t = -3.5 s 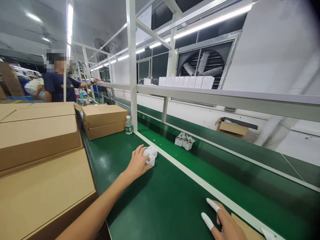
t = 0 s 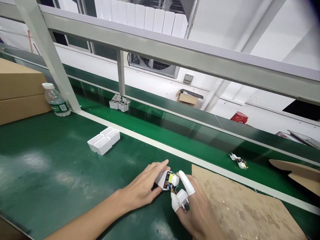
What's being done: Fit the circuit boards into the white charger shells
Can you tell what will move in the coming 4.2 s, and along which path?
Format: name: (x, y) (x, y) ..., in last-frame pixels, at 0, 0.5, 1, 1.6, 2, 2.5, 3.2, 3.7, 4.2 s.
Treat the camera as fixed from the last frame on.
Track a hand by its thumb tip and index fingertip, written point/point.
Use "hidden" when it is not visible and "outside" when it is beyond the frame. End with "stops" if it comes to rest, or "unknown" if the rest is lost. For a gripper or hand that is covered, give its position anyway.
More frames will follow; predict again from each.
white charger shell: (163, 179) (163, 179) (163, 179) (164, 180) (167, 181) (169, 180) (167, 178) (171, 178) (183, 167)
circuit board with plug cap: (171, 180) (172, 180) (172, 180) (172, 181) (169, 181) (168, 176) (169, 172) (179, 169) (188, 165)
left hand: (160, 185)/(168, 161) (161, 185)/(168, 160) (162, 186)/(168, 161) (163, 186)/(169, 162) (162, 187)/(168, 162) (161, 177)/(162, 157) (164, 191)/(165, 158) (168, 187)/(163, 159) (160, 182)/(160, 160)
right hand: (178, 195)/(180, 173) (179, 193)/(179, 172) (180, 195)/(180, 173) (180, 195)/(180, 173) (175, 194)/(175, 177) (174, 188)/(169, 178) (174, 182)/(171, 171) (178, 177)/(168, 177) (179, 171)/(184, 167)

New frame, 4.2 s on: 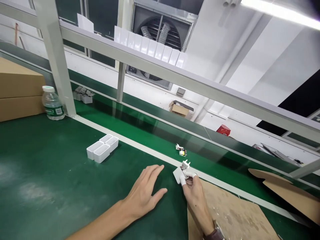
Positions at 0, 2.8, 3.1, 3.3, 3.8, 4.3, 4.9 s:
white charger shell: hidden (122, 154) (124, 154) (150, 165) (159, 174) (163, 183) (165, 184)
circuit board with plug cap: (182, 151) hidden (180, 231) (181, 222) (186, 188) (178, 178) (182, 177)
left hand: (163, 188)/(164, 167) (124, 158)/(117, 144) (129, 160)/(126, 153) (145, 168)/(144, 169) (161, 189)/(159, 160) (161, 190)/(168, 167) (161, 189)/(170, 168)

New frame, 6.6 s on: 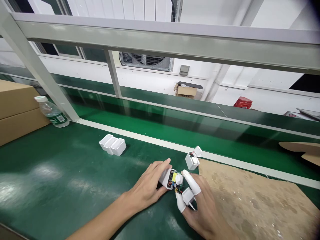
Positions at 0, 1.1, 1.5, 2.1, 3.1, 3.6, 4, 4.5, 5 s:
white charger shell: (167, 178) (168, 180) (170, 182) (171, 180) (169, 181) (170, 181) (173, 184) (167, 163) (183, 160)
circuit board with plug cap: (176, 180) (175, 181) (173, 182) (172, 178) (170, 179) (169, 172) (168, 168) (168, 162) (184, 154)
left hand: (168, 184)/(170, 160) (168, 185)/(170, 161) (168, 192)/(171, 163) (166, 186)/(167, 161) (164, 184)/(167, 161) (172, 197)/(164, 162) (174, 198)/(167, 172) (170, 174)/(166, 152) (178, 169)/(173, 145)
right hand: (184, 193)/(185, 173) (184, 194)/(183, 175) (179, 196)/(180, 175) (177, 192)/(169, 184) (177, 191)/(168, 181) (180, 183)/(171, 179) (180, 184)/(169, 184) (206, 170)/(207, 160) (201, 176)/(201, 163)

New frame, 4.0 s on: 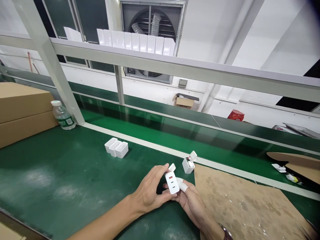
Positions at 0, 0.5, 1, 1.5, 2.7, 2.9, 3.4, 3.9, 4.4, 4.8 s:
white charger shell: (172, 183) (167, 166) (181, 164) stops
circuit board with plug cap: (168, 169) (168, 165) (182, 159) stops
white charger shell: (110, 145) (110, 145) (110, 145) (110, 145) (126, 149) (153, 160) (157, 166) (158, 168) (156, 166) (155, 168)
circuit board with plug cap: (291, 178) (291, 178) (291, 178) (291, 178) (291, 178) (291, 178) (291, 178) (235, 153) (168, 202) (159, 186)
left hand: (173, 190)/(169, 166) (170, 173)/(167, 154) (176, 170)/(172, 149) (106, 161)/(112, 144) (132, 154)/(131, 154) (154, 162)/(153, 164) (161, 172)/(157, 169) (158, 172)/(158, 153) (156, 174)/(155, 152) (155, 177)/(155, 154)
right hand: (179, 178)/(169, 181) (200, 171)/(202, 162) (197, 177)/(196, 166) (183, 190)/(180, 177) (183, 193)/(177, 179) (188, 191)/(182, 177) (224, 157)/(225, 150) (232, 150)/(238, 153) (183, 205)/(170, 186) (169, 196)/(169, 174)

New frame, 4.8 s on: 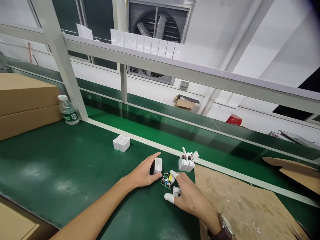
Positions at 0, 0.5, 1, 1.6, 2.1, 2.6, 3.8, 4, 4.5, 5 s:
white charger shell: (158, 166) (160, 166) (167, 169) (167, 170) (168, 171) (172, 177) (172, 174) (172, 175) (171, 175) (174, 175)
circuit board with plug cap: (168, 181) (183, 164) (186, 163) (186, 163) (187, 164) (180, 167) (177, 163) (178, 162) (178, 166) hidden
left hand: (159, 174)/(159, 153) (160, 176)/(162, 152) (165, 175)/(169, 153) (165, 175)/(171, 154) (165, 176)/(172, 156) (166, 178)/(170, 157) (169, 174)/(171, 166) (169, 174)/(171, 167) (169, 176)/(171, 164) (177, 189)/(174, 163)
right hand: (173, 192)/(173, 172) (185, 181)/(184, 166) (183, 184)/(182, 168) (182, 184)/(183, 167) (183, 184)/(183, 166) (178, 183)/(173, 170) (177, 183)/(172, 174) (175, 183)/(177, 169) (175, 181)/(172, 172) (182, 173)/(174, 173)

